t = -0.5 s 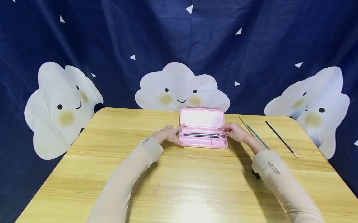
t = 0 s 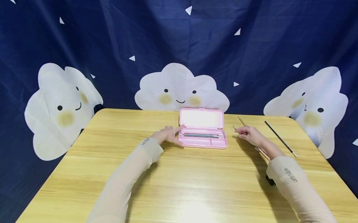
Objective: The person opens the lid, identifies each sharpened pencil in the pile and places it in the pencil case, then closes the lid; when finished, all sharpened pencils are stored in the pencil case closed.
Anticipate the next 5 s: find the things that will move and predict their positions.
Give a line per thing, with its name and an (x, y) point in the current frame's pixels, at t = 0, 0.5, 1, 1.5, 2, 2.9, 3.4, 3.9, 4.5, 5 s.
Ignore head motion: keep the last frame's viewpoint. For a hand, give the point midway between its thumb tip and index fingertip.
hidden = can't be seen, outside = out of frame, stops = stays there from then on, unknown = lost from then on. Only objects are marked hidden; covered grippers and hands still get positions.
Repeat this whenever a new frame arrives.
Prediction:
orange pencil: (243, 123) (243, 123) (250, 132) (250, 132) (250, 129) (229, 125) (215, 129) (203, 131) stops
right hand: (237, 134) (252, 135) (255, 138) (257, 140) (256, 137) (239, 131) (227, 132) (217, 132) (211, 133) (217, 132)

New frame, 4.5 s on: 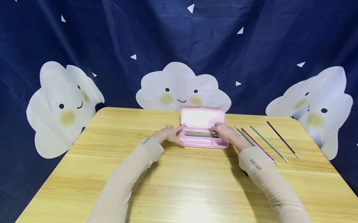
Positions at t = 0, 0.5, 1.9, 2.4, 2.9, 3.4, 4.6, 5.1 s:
yellow pencil: (259, 148) (259, 148) (259, 148) (257, 147) (255, 146) (254, 144) (225, 133) (209, 131)
right hand: (212, 132) (218, 132) (255, 143) (258, 147) (258, 149) (258, 150) (227, 135) (213, 132)

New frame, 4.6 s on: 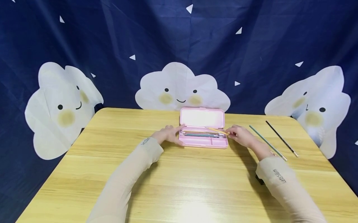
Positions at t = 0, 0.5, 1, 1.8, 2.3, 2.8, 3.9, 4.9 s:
yellow pencil: (224, 133) (208, 130) (201, 129) stops
sharpened teal pencil: (247, 140) (247, 140) (247, 140) (247, 140) hidden hidden (244, 139) (238, 133)
right hand: (227, 135) (212, 132) (204, 130) (207, 132) (219, 134) (231, 135) (247, 142) (239, 135)

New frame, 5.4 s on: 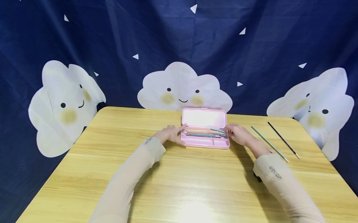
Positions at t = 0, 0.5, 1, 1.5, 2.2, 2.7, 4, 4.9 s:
pink pencil case: (205, 129) (205, 129) (205, 129) (205, 129) (205, 130) (206, 129) (206, 137) (205, 136)
sharpened teal pencil: (224, 132) (209, 132) (204, 133) (205, 133) (205, 133) (205, 133) hidden hidden
right hand: (226, 133) (215, 133) (209, 131) (220, 123) (226, 117) (228, 115) (229, 134) (224, 136)

